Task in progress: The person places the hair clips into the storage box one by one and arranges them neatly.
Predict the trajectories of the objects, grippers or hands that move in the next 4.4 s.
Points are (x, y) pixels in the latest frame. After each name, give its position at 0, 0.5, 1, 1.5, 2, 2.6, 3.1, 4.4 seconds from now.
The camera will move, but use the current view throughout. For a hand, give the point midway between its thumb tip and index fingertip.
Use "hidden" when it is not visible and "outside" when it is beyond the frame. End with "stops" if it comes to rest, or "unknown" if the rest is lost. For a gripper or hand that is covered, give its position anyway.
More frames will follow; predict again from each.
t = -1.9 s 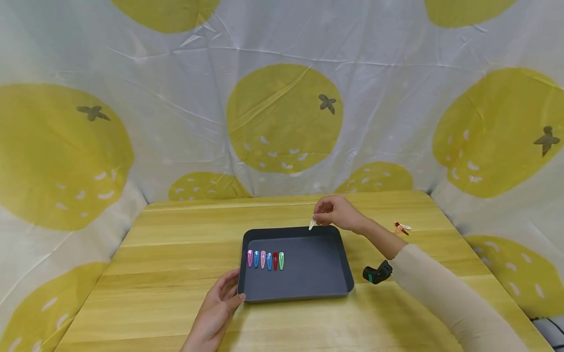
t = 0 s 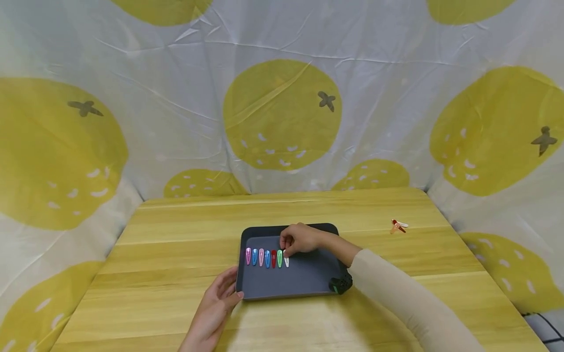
right hand: (278, 254) (283, 247) (296, 237) (313, 224) (341, 212) (369, 209) (391, 214) (399, 217)

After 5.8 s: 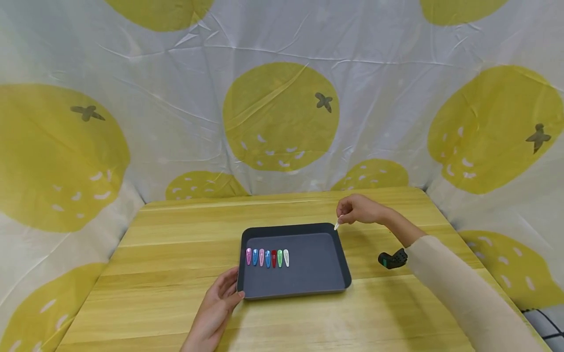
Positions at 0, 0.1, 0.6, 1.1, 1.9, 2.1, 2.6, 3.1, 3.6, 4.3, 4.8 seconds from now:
white snap hair clip: (337, 224) (333, 226) (305, 245) (295, 254) stops
right hand: (334, 222) (329, 224) (300, 240) (289, 250) (285, 254) (284, 254) (284, 253) (287, 249) (295, 242) (306, 235) (311, 231)

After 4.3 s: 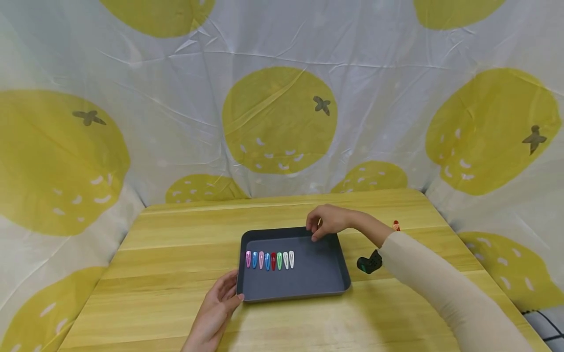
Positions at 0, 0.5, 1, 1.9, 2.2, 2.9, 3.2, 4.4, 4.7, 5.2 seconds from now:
right hand: (305, 237) (310, 233) (320, 230) (338, 225) (343, 224) (358, 222) (363, 221) (389, 218) (392, 222) (391, 226)

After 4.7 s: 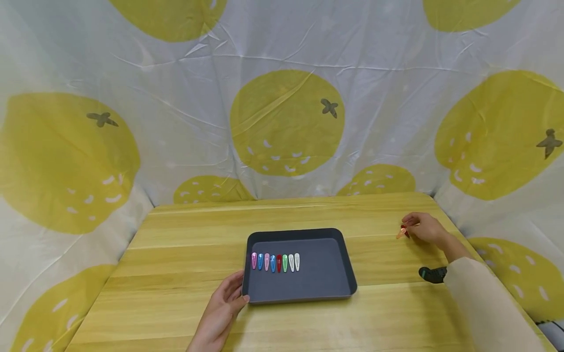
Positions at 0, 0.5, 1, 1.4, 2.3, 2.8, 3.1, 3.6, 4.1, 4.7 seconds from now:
red snap hair clip: (406, 232) (405, 229) (407, 228) (412, 227) (404, 222) (396, 221) (392, 222) (387, 225) (379, 226) (368, 229)
right hand: (399, 226) (399, 230) (402, 229) (406, 227) (399, 219) (391, 219) (386, 218) (381, 221) (372, 224) (362, 226)

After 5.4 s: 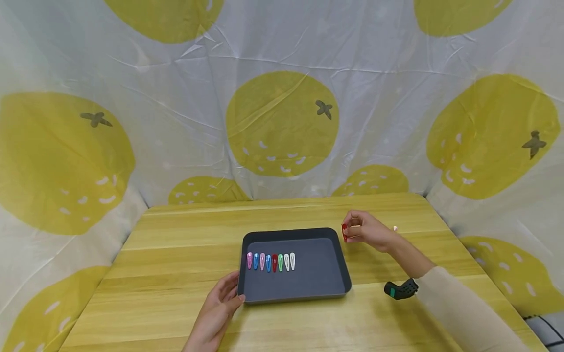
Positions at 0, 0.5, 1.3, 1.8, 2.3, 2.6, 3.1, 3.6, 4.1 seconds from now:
red snap hair clip: (345, 233) (331, 234) (308, 246) (301, 257) (300, 260) stops
right hand: (339, 230) (325, 233) (299, 246) (294, 255) (294, 259) (293, 258) (294, 257) (303, 248) (317, 239)

